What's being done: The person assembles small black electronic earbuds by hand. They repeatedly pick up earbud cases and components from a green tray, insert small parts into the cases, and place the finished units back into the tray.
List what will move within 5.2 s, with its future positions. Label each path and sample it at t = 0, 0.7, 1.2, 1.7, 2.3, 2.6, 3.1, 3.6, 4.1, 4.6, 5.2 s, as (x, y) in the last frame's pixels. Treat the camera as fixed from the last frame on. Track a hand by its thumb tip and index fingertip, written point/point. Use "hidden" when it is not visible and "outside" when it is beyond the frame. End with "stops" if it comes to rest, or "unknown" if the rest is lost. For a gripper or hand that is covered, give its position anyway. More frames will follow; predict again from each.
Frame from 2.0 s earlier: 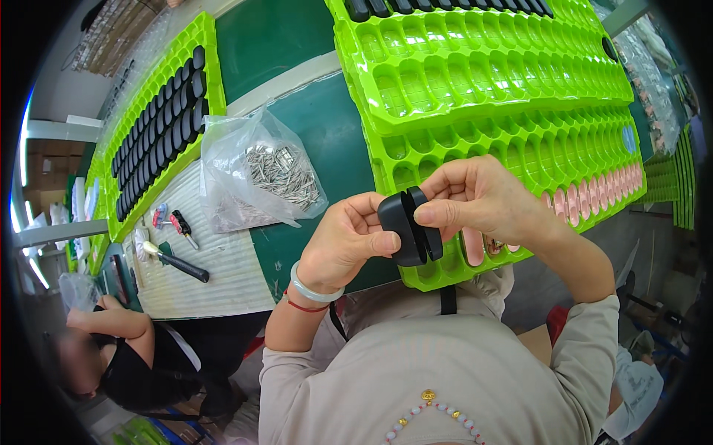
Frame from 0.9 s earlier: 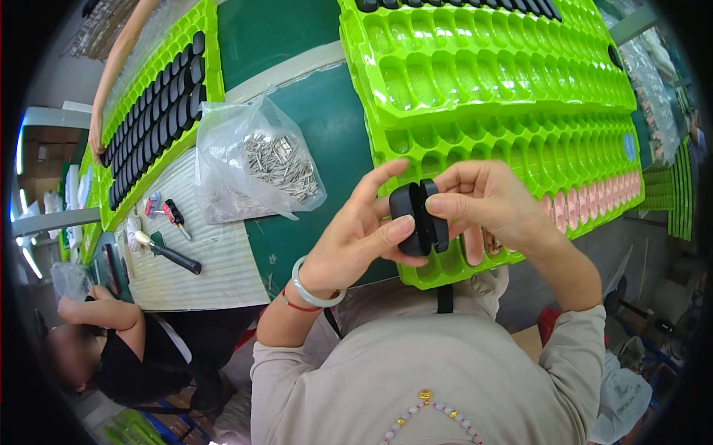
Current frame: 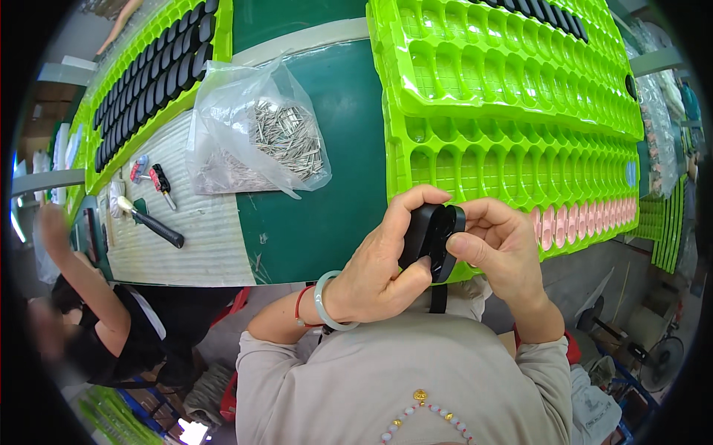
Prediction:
black earbud case with insert: (432, 240) (436, 247) (442, 248) (438, 247) (428, 238) (427, 226) (415, 180) outside outside outside outside
left hand: (419, 264)/(436, 196) (420, 270)/(437, 207) (424, 269)/(439, 209) (423, 279)/(436, 210) (434, 246)/(430, 209) (430, 245)/(427, 206) (402, 196)/(408, 160) (321, 144)/(299, 116) (313, 144)/(311, 144) (309, 137)/(303, 137) (305, 153)/(319, 159)
right hand: (452, 242)/(448, 215) (450, 252)/(449, 223) (452, 256)/(452, 224) (450, 252)/(451, 224) (444, 240)/(448, 219) (442, 225)/(442, 207) (448, 159)/(443, 129) (355, 3)/outside outside outside (365, 167)/(360, 146)

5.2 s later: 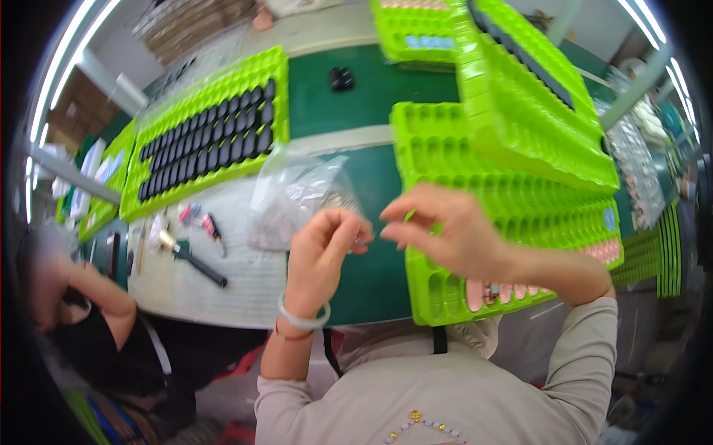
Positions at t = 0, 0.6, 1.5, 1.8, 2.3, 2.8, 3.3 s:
black two-socket case insert: (410, 65) (410, 65) (410, 65) hidden hidden hidden (414, 253)
left hand: (355, 220)/(362, 225) (463, 249)/(461, 248) (547, 148)/(538, 137) (404, 70)/(386, 55) (417, 70)/(403, 61) (484, 124)/(468, 109) (430, 269)/(434, 244)
right hand: (396, 227)/(393, 215) (489, 263)/(474, 264) (577, 240)/(572, 247) (577, 244)/(574, 249) (573, 239)/(569, 245) (555, 230)/(552, 235) (452, 250)/(448, 253)

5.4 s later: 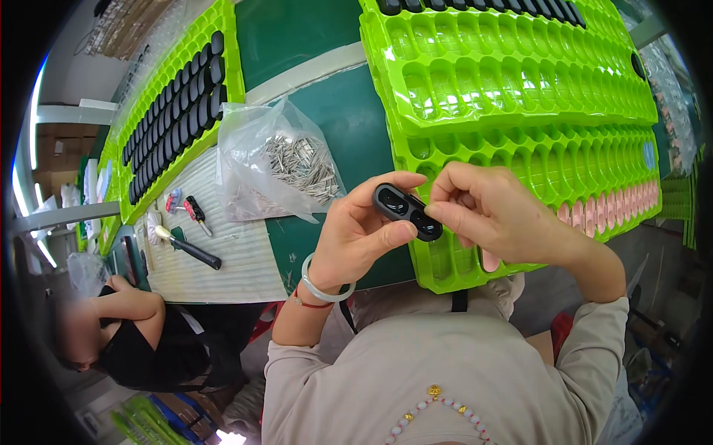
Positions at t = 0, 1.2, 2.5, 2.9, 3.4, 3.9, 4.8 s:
black two-socket case insert: (407, 211) (396, 215) (655, 227) (658, 224) (569, 245) (369, 287) hidden
black earbud case shell: (638, 66) (638, 66) (635, 71) (661, 79) (477, 234) (365, 269) (400, 239)
left hand: (412, 227)/(412, 176) (429, 242)/(420, 190) (628, 61)/(630, 62) (643, 62)/(656, 70) (462, 228)/(462, 177) (361, 269)/(372, 226) (413, 252)/(402, 202)
right hand: (438, 214)/(446, 212) (461, 226)/(447, 192) (633, 234)/(626, 211) (638, 232)/(628, 206) (558, 226)/(537, 194) (399, 258)/(393, 231) (430, 218)/(418, 190)

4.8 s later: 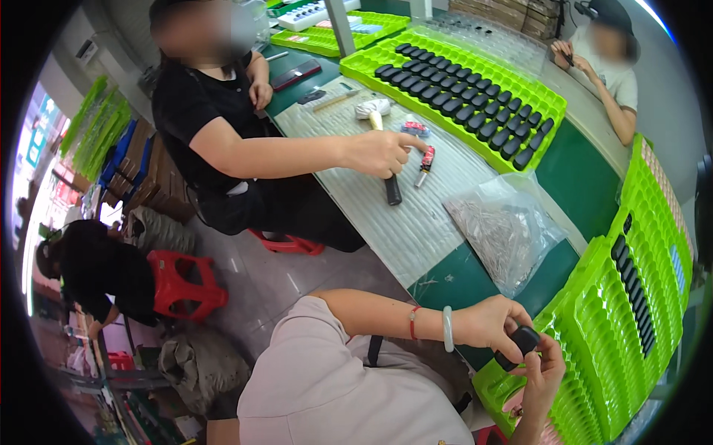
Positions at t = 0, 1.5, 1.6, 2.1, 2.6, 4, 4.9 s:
black two-socket case insert: hidden hidden hidden (549, 342) (546, 339) (550, 332) (600, 173)
black earbud case shell: (518, 346) (556, 321) (559, 322) (558, 328) (569, 323) (572, 316) (600, 168)
left hand: (517, 358)/(527, 332) (536, 337)/(541, 321) (536, 338)/(541, 321) (535, 341)/(543, 329) (533, 339)/(538, 325) (537, 323)/(546, 313) (517, 271)/(513, 263)
right hand: (530, 353)/(536, 336) (530, 351)/(545, 328) (530, 350)/(544, 328) (542, 354)/(547, 330) (543, 358)/(545, 333) (548, 355)/(561, 326) (595, 180)/(599, 177)

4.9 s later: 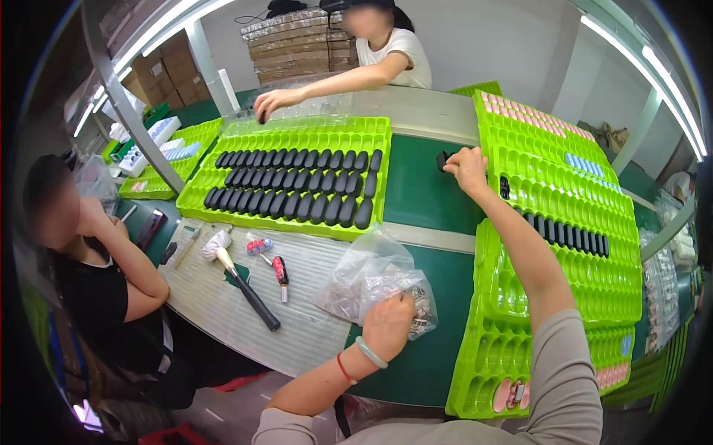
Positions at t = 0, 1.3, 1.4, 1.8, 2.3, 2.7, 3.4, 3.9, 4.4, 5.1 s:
black earbud case shell: (442, 162) (500, 198) (500, 198) hidden hidden hidden hidden hidden hidden hidden
black two-socket case insert: (505, 187) (505, 187) (505, 187) (505, 187) (505, 187) (505, 187) (489, 263) (467, 326) (450, 347) (450, 359)
thin metal hinge pin: hidden (513, 373) (522, 374) hidden hidden hidden hidden hidden (480, 357) (473, 364)
left hand: (416, 312)/(407, 308) (507, 376)/(518, 359) (516, 376)/(528, 360) (542, 360)/(553, 348) (556, 274)/(545, 260) (481, 166)/(465, 153) (504, 156)/(496, 153) (492, 315)/(496, 316) (447, 338)/(457, 321) (449, 350)/(453, 335)
right hand: (446, 171)/(449, 165) (519, 379)/(519, 372) (528, 382)/(527, 375) (548, 363)/(551, 358) (555, 350)/(552, 350) (548, 347)/(546, 350) (547, 348)/(545, 352) (546, 348)/(544, 352) (487, 364)/(486, 365) (478, 370)/(480, 371)

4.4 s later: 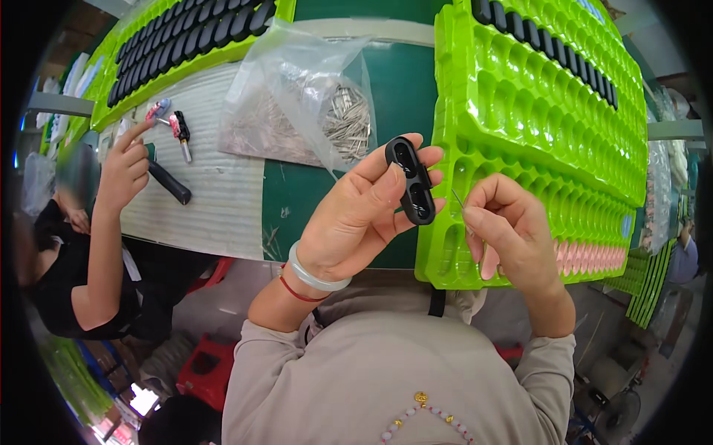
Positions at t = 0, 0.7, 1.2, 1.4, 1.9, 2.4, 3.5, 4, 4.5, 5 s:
black two-socket case insert: (410, 180) (414, 199) (411, 208) (420, 218) (439, 233) (443, 239) (439, 238) (439, 237) (427, 228) (605, 233)
thin metal hinge pin: (458, 200) (448, 211) (446, 219) (449, 222) (467, 231) (468, 231) (462, 227) (459, 225) hidden hidden
left hand: (394, 164)/(414, 136) (404, 186)/(412, 160) (423, 214)/(422, 178) (427, 223)/(429, 190) (449, 249)/(446, 207) (454, 254)/(451, 213) (452, 253)/(447, 213) (452, 252)/(447, 212) (454, 247)/(445, 206) (611, 138)/(611, 117)
right hand: (470, 214)/(469, 214) (457, 221)/(460, 222) (457, 227)/(458, 221) (462, 229)/(455, 224) (476, 241)/(470, 228) (477, 242)/(476, 232) (470, 238)/(475, 230) (469, 238)/(474, 232) (477, 253)/(485, 208) (615, 244)/(615, 226)

